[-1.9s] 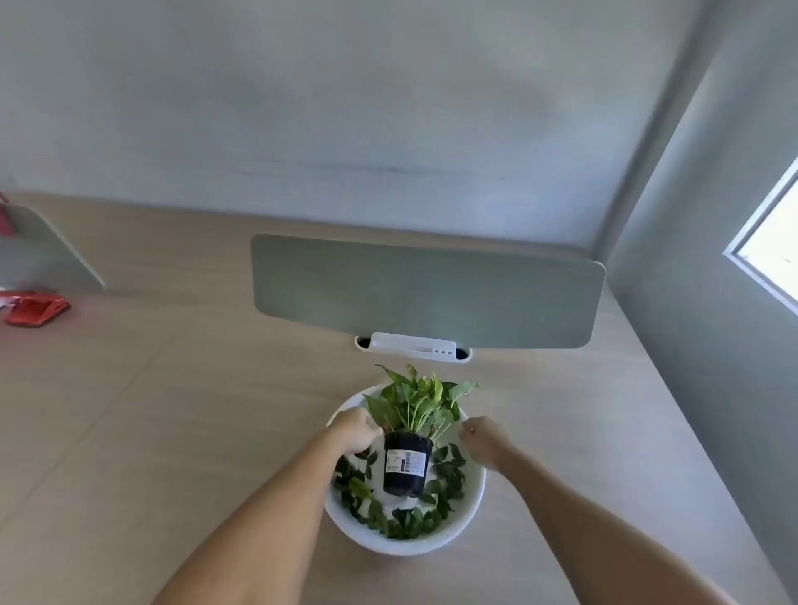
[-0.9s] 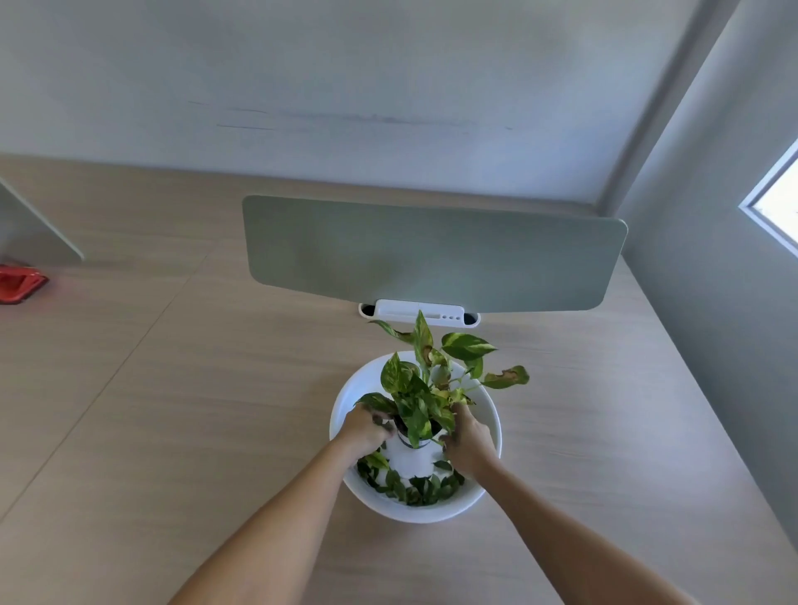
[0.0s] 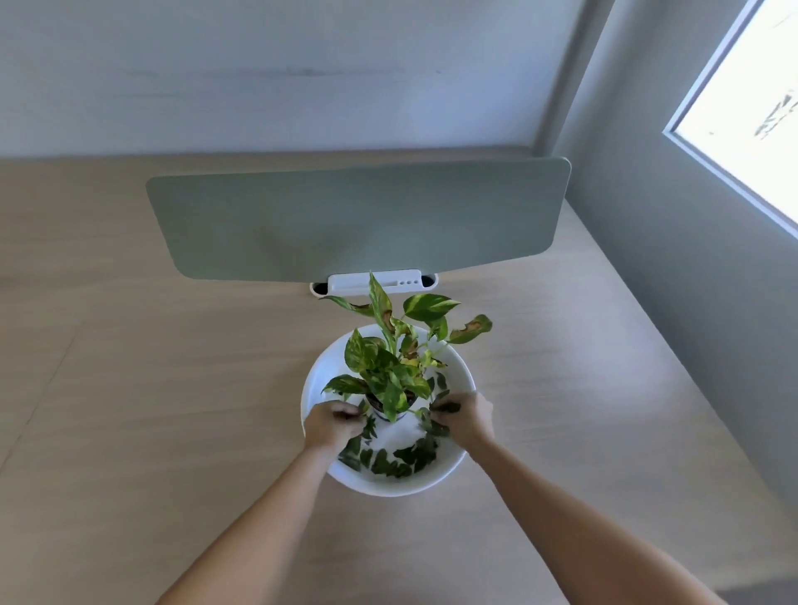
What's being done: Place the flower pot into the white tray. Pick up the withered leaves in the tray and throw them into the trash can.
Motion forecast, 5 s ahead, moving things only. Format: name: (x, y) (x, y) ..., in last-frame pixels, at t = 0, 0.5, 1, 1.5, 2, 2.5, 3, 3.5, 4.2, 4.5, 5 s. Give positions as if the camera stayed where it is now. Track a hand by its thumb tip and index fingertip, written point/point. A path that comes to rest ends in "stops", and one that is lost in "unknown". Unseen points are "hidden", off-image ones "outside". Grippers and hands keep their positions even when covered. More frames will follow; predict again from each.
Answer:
bunch of loose green leaves: (355, 417) (470, 455) outside outside hidden hidden hidden hidden hidden hidden hidden
bunch of loose green leaves: (443, 409) (568, 473) outside outside hidden hidden hidden hidden hidden hidden hidden
bunch of loose green leaves: hidden hidden hidden hidden hidden (388, 477) (388, 477) (374, 452) (522, 485) outside outside
bunch of loose green leaves: hidden hidden hidden hidden hidden (429, 456) (429, 456) (417, 448) (556, 474) outside outside
left hand: (365, 423)/(360, 415) (458, 451)/(461, 443) outside outside outside (656, 517)/(658, 514) (372, 445)/(374, 444) (368, 452)/(373, 452) (501, 477)/(498, 468) (692, 603)/(694, 593) outside
right hand: (434, 415)/(434, 407) (511, 437)/(516, 435) outside outside outside (702, 500)/(698, 494) (439, 456)/(439, 427) (429, 443)/(420, 438) (553, 471)/(553, 465) outside outside

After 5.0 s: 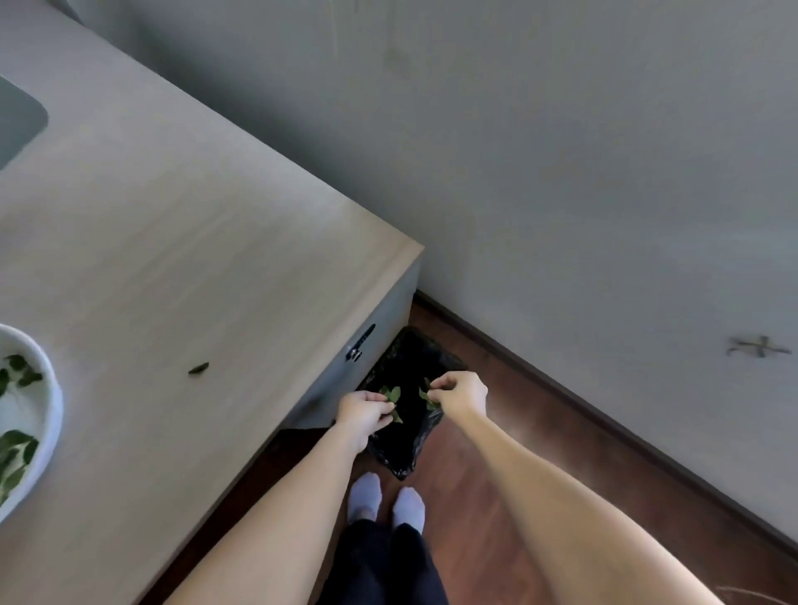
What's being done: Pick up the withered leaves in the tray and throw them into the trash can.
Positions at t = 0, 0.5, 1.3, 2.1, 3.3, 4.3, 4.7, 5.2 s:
bunch of loose green leaves: hidden hidden outside outside outside (388, 420) (393, 398) hidden
bunch of loose green leaves: hidden hidden outside outside outside (418, 401) (420, 389) hidden
left hand: (392, 411)/(387, 404) (389, 399)/(383, 387) (169, 370)/(154, 373) outside outside (390, 415)/(388, 411) (382, 407)/(384, 392) (376, 376)/(380, 366)
right hand: (432, 395)/(432, 392) (426, 392)/(431, 379) (267, 311)/(265, 302) outside (16, 435)/(1, 435) (429, 400)/(427, 397) (431, 399)/(423, 385) (418, 341)/(406, 332)

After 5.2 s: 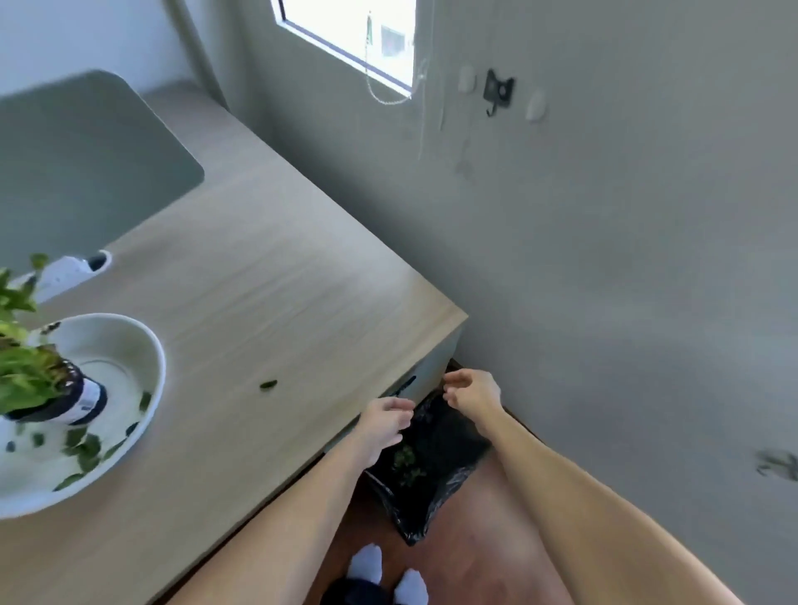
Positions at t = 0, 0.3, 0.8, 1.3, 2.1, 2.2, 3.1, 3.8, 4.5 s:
bunch of loose green leaves: (82, 449) (82, 449) (82, 449) (82, 449) (83, 466) (86, 460) (41, 457) (339, 415) (412, 444)
bunch of loose green leaves: hidden (140, 411) (140, 411) (129, 436) (109, 444) (116, 438) (98, 418) (374, 399) (429, 454)
left hand: (412, 416)/(416, 409) (294, 400)/(299, 387) outside/(3, 462) (22, 433)/(34, 420) (55, 449)/(54, 445) (91, 456)/(63, 447) (47, 456)/(34, 450) (343, 418)/(336, 411) (407, 457)/(411, 444)
right hand: (452, 393)/(442, 383) (363, 339)/(359, 334) (126, 395)/(119, 401) (122, 426)/(123, 407) (124, 421)/(103, 433) (127, 415)/(115, 420) (107, 421)/(93, 417) (378, 407)/(384, 402) (447, 463)/(445, 448)

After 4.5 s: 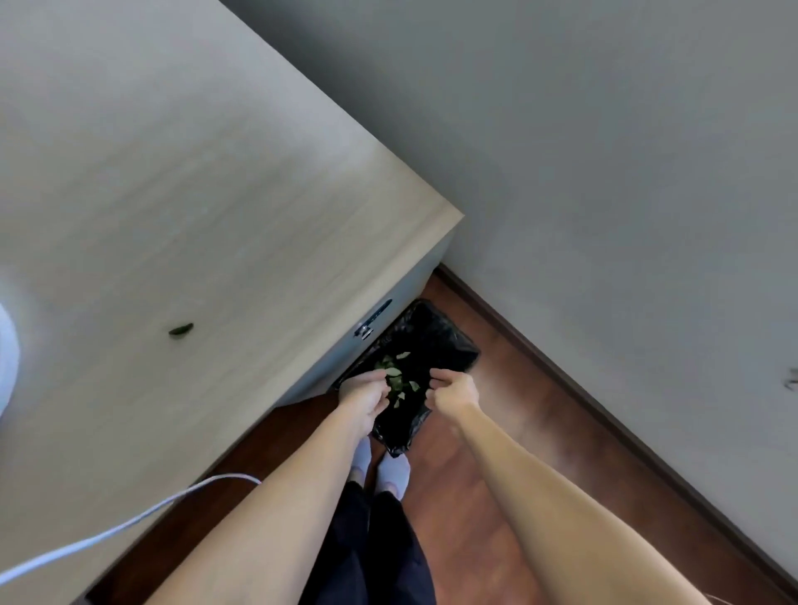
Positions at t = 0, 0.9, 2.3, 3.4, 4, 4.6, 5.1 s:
left hand: (387, 394)/(391, 378) (125, 355)/(109, 349) outside outside outside outside outside
right hand: (434, 397)/(432, 378) (255, 299)/(243, 282) outside outside outside outside outside

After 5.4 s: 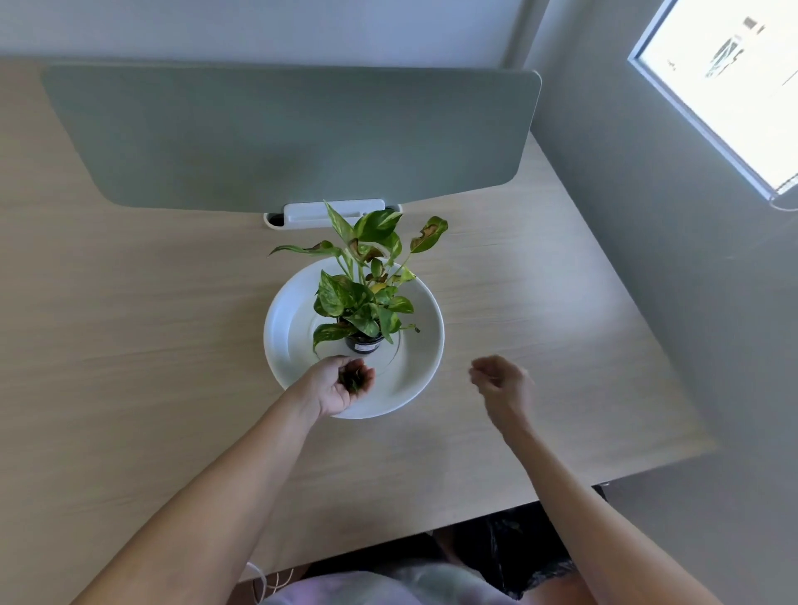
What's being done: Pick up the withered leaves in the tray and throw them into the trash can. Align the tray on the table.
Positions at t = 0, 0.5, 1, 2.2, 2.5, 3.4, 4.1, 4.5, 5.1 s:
pothos plant in black pot: (362, 307) (362, 307) (362, 307) (362, 307) (362, 307) (362, 307) (362, 307) (359, 299) (344, 239)
round white tray: (354, 337) (354, 337) (354, 337) (354, 337) (354, 337) (354, 337) (354, 337) (356, 327) (342, 273)
bunch of loose green leaves: (353, 378) (358, 380) (412, 384) (587, 555) (542, 534) hidden hidden hidden hidden
small dark green leaf: (508, 404) (504, 402) (442, 373) hidden hidden hidden hidden hidden hidden
left hand: (353, 360)/(363, 365) (359, 363)/(372, 368) (411, 367)/(427, 374) (591, 548)/(602, 558) (547, 528)/(542, 531) (689, 518)/(670, 498) (368, 415)/(324, 410) (334, 376)/(324, 375) (305, 315)/(307, 316)
right hand: (472, 376)/(470, 369) (506, 406)/(505, 403) (448, 377)/(443, 376) (631, 600)/(617, 586) (577, 600)/(569, 569) (684, 536)/(690, 514) (498, 403)/(488, 390) (419, 386)/(405, 384) (396, 332)/(384, 324)

